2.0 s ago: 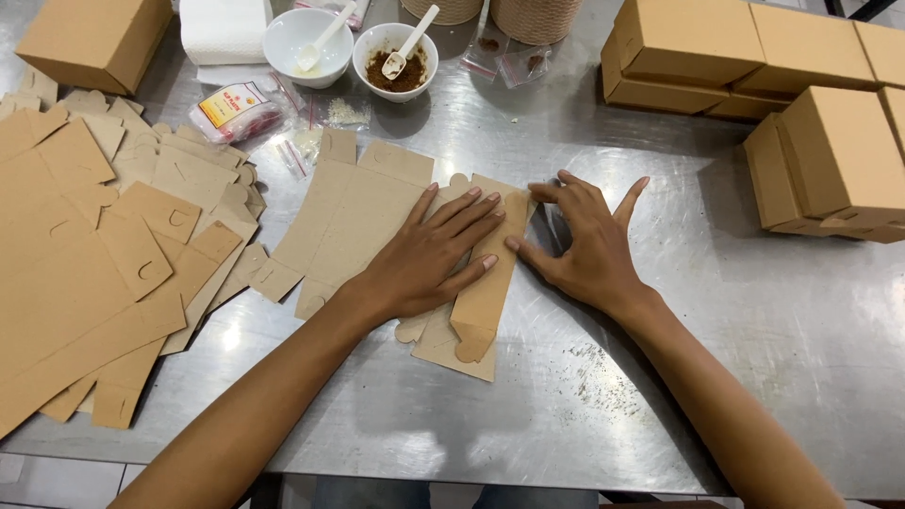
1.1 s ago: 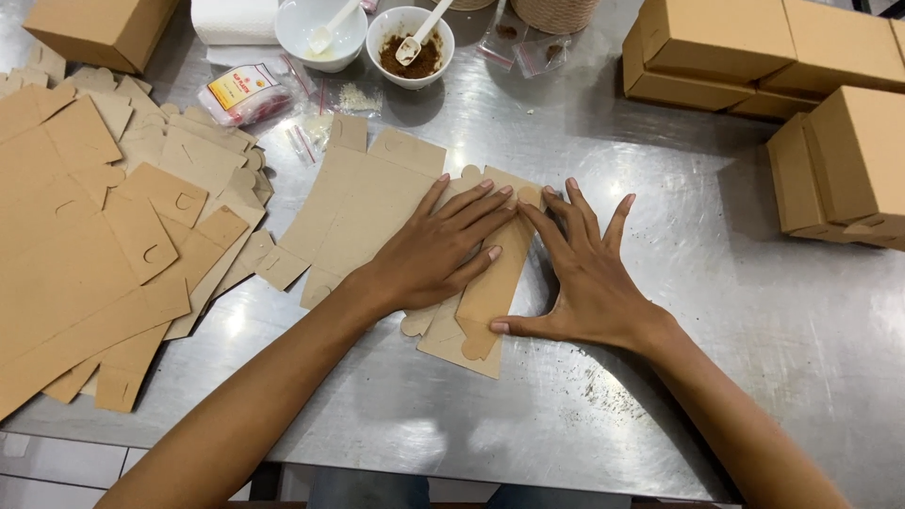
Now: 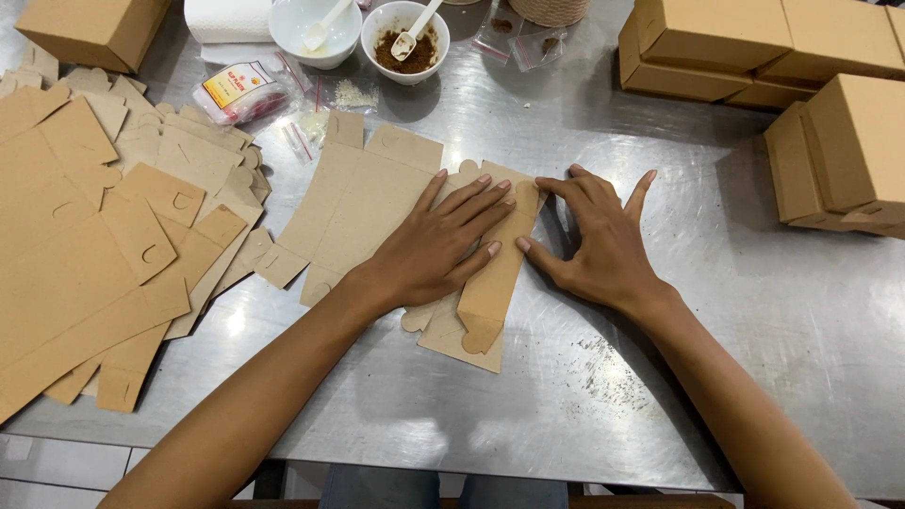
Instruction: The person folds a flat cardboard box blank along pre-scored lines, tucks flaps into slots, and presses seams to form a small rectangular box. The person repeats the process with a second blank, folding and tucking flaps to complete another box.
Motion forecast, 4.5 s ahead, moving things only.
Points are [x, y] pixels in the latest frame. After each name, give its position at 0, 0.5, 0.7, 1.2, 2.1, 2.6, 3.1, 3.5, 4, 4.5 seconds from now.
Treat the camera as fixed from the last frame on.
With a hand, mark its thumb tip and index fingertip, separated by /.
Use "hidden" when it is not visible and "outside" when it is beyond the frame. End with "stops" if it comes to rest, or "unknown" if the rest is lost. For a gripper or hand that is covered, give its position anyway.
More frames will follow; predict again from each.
flat cardboard box blank: [399, 238] [398, 237] [399, 237] [399, 237] [400, 238] [399, 237] [405, 239] [408, 239] [413, 252] [411, 254]
left hand: [501, 245]/[516, 207] [500, 246]/[517, 207] [500, 245]/[517, 207] [501, 246]/[516, 208] [471, 243]/[508, 192] [517, 269]/[510, 192] [526, 315]/[534, 205] [526, 315]/[545, 244] [535, 354]/[551, 275] [533, 355]/[548, 276]
right hand: [521, 243]/[537, 184] [500, 303]/[525, 191] [495, 323]/[523, 195] [501, 298]/[529, 189] [535, 222]/[543, 181] [535, 250]/[539, 190] [566, 241]/[549, 216] [574, 255]/[556, 231] [574, 265]/[568, 225] [575, 269]/[580, 215]

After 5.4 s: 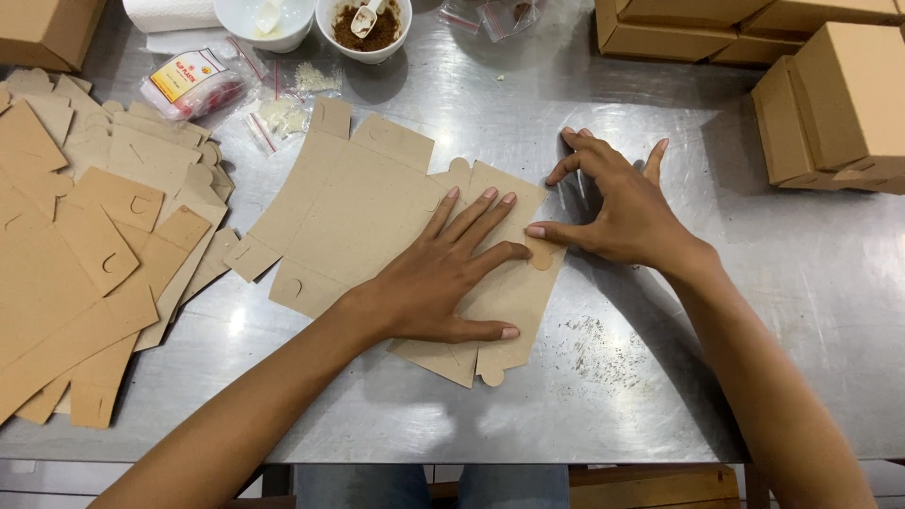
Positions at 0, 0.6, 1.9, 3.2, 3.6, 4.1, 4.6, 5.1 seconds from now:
left hand: [520, 340]/[530, 256] [517, 343]/[530, 256] [499, 390]/[534, 249] [512, 329]/[527, 253] stops
right hand: [535, 234]/[550, 185] [553, 242]/[555, 187] [520, 238]/[549, 187] [535, 243]/[553, 187] [525, 239]/[551, 186] [553, 242]/[552, 190] [536, 241]/[554, 187] [539, 298]/[528, 164]

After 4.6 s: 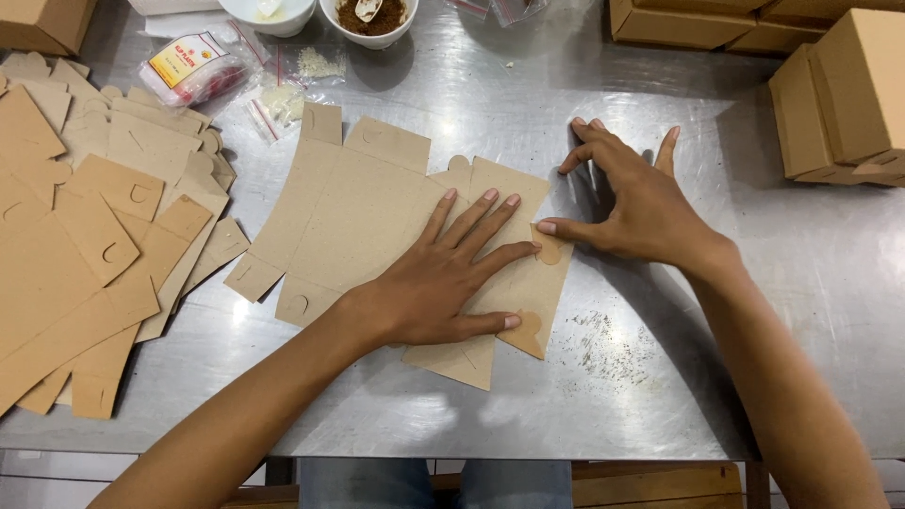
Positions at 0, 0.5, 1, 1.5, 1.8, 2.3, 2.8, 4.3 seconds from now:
right hand: [544, 235]/[563, 179] [547, 293]/[538, 155] [520, 355]/[504, 187] [498, 342]/[502, 185] [512, 351]/[504, 188] [528, 366]/[504, 191] [499, 343]/[505, 184] [515, 355]/[503, 191]

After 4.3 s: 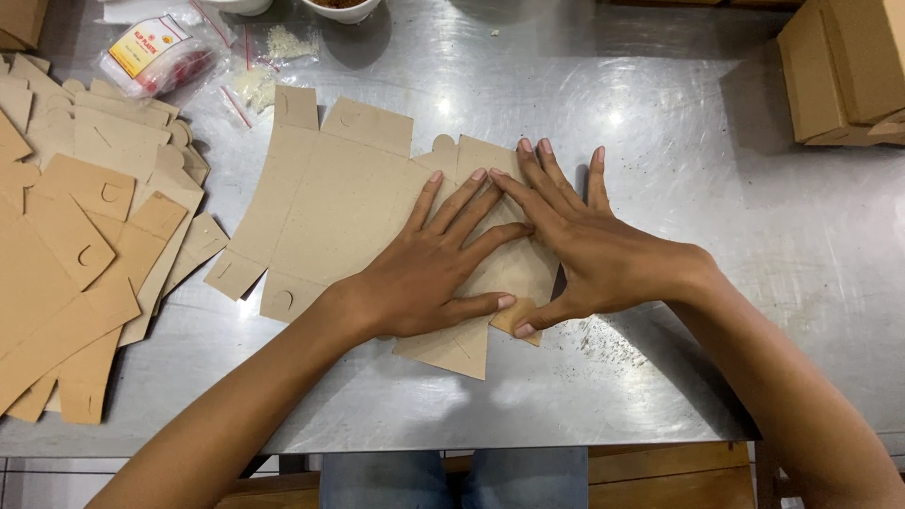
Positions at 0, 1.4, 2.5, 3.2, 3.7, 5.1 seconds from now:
flat cardboard box blank: [382, 232] [382, 232] [364, 242] [337, 231] [340, 230] [333, 234]
left hand: [515, 304]/[531, 225] [514, 297]/[529, 210] [488, 208]/[471, 147] [444, 157]/[448, 131] [431, 174]/[446, 121] [419, 278]/[430, 185]
right hand: [511, 341]/[492, 169] [524, 340]/[498, 171] [524, 288]/[524, 282] [447, 333]/[452, 326] [460, 306]/[440, 297] [426, 292]/[441, 248]

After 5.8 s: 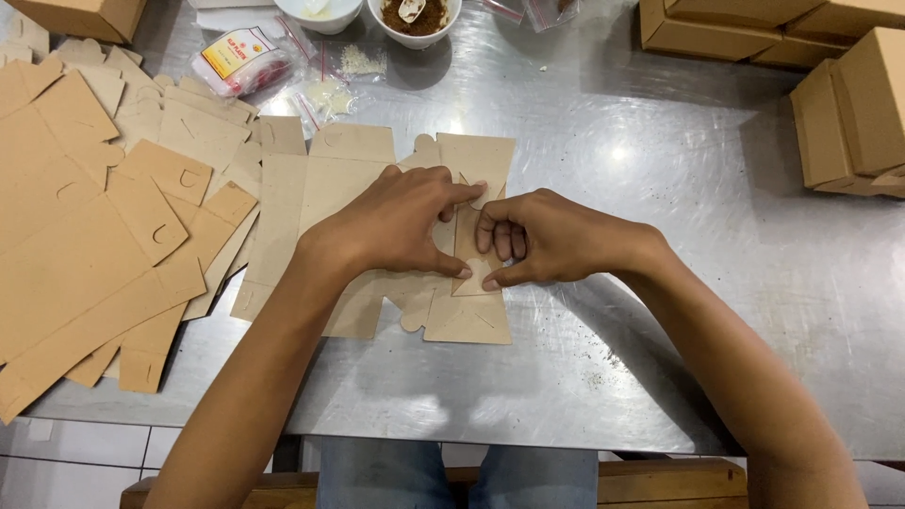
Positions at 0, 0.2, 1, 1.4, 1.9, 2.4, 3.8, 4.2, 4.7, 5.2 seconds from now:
right hand: [493, 289]/[493, 257] [493, 289]/[494, 258] [467, 293]/[484, 254] [490, 285]/[492, 255] [488, 287]/[491, 255] [467, 291]/[485, 253] [472, 290]/[487, 253] [497, 270]/[494, 245] [505, 181]/[507, 171] [498, 189]/[514, 171]

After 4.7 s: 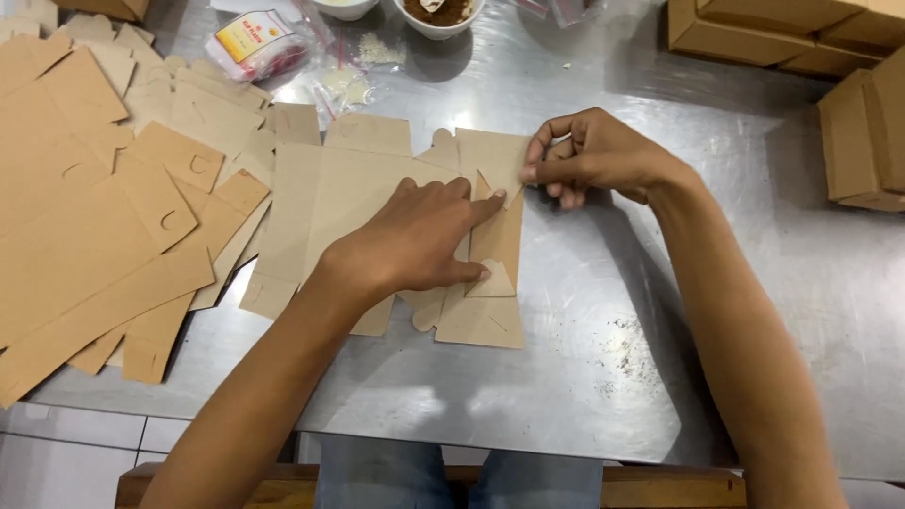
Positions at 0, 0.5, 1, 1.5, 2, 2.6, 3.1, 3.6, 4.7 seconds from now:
flat cardboard box blank: [400, 229] [400, 229] [399, 229] [400, 228] [404, 228] [403, 228] [411, 231] [410, 235] [459, 234]
left hand: [478, 270]/[496, 202] [477, 270]/[497, 204] [476, 272]/[495, 208] [478, 273]/[496, 209] [479, 271]/[495, 205] [483, 291]/[495, 223] [483, 299]/[496, 283] [515, 315]/[524, 317] [563, 339]/[643, 269]
right hand: [527, 181]/[528, 171] [519, 189]/[536, 170] [502, 185]/[530, 172] [490, 177]/[525, 175] [506, 187]/[529, 175] [500, 177]/[527, 172] [500, 176]/[525, 174] [565, 173]/[548, 164] [602, 185]/[591, 151]

